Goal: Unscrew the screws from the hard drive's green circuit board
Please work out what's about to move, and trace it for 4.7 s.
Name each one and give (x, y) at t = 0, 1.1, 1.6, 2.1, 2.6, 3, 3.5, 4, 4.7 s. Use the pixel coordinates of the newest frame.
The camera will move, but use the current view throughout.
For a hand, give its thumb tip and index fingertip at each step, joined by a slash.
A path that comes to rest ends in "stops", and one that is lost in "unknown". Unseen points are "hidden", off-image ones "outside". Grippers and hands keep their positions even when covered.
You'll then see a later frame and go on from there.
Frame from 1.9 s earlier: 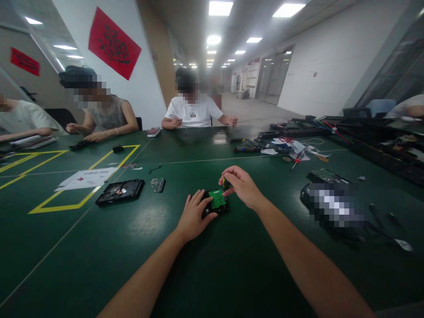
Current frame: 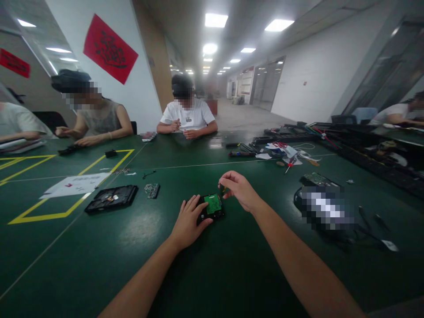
right hand: (219, 180)/(221, 181) (220, 186)/(211, 185) (219, 181)/(215, 184) (223, 184)/(218, 185) (222, 182)/(216, 183) (221, 180)/(216, 180) (216, 183)/(213, 183) (221, 182)/(216, 183) (217, 184)/(222, 183)

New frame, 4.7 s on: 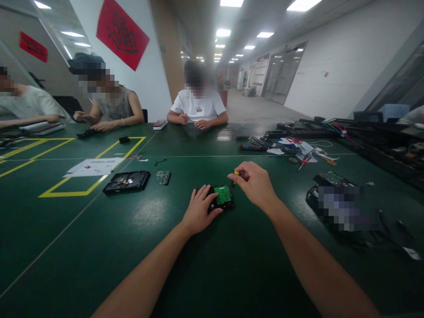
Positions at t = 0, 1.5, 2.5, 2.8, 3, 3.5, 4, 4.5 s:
right hand: (231, 175)/(236, 174) (233, 178)/(224, 173) (235, 177)/(226, 173) (231, 177)/(231, 175) (234, 176)/(229, 172) (235, 178)/(225, 175) (232, 176)/(230, 174) (231, 177)/(228, 175)

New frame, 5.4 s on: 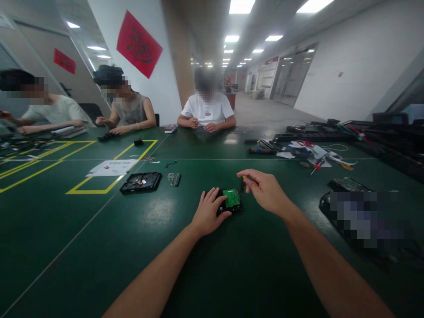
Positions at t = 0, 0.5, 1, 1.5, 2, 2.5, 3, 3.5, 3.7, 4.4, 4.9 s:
right hand: (246, 179)/(236, 176) (240, 181)/(241, 179) (241, 180)/(238, 177) (239, 181)/(245, 180) (247, 180)/(239, 175) (241, 179)/(240, 180) (243, 181)/(237, 181) (241, 180)/(237, 181) (242, 179)/(237, 177) (245, 178)/(242, 176) (246, 180)/(236, 176)

